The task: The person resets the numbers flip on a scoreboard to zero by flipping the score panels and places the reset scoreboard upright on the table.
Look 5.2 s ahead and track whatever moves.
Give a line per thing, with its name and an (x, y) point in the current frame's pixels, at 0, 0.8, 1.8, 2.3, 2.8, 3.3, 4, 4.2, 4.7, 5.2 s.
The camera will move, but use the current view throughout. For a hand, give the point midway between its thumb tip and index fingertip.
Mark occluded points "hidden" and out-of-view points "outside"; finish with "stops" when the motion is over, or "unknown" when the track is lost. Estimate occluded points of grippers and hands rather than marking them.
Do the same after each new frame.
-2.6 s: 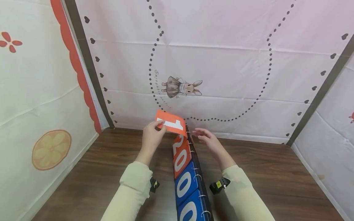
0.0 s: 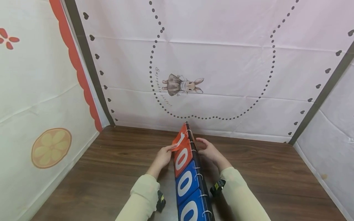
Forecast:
left hand: (167, 146) (168, 149) (173, 131) (183, 116) (162, 112) (154, 127) (161, 140) (163, 141) (168, 143) (169, 143)
right hand: (189, 144) (191, 147) (207, 126) (194, 118) (187, 122) (193, 129) (193, 137) (193, 138) (195, 140) (196, 141)

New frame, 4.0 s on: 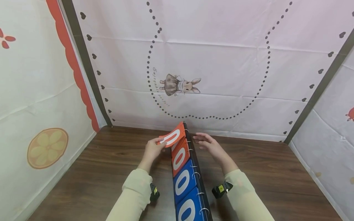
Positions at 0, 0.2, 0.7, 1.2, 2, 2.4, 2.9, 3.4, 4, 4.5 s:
flip scoreboard with red and blue number cards: (188, 173) (188, 173) (188, 173) (187, 173) (187, 172) (188, 171) (188, 171) (185, 171) (187, 170) (191, 163)
left hand: (159, 140) (161, 141) (166, 143) (167, 143) (170, 118) (175, 119) (175, 120) (161, 122) (147, 127) (143, 130)
right hand: (190, 137) (191, 138) (193, 140) (193, 141) (197, 167) (193, 210) (196, 213) (214, 194) (234, 177) (237, 156)

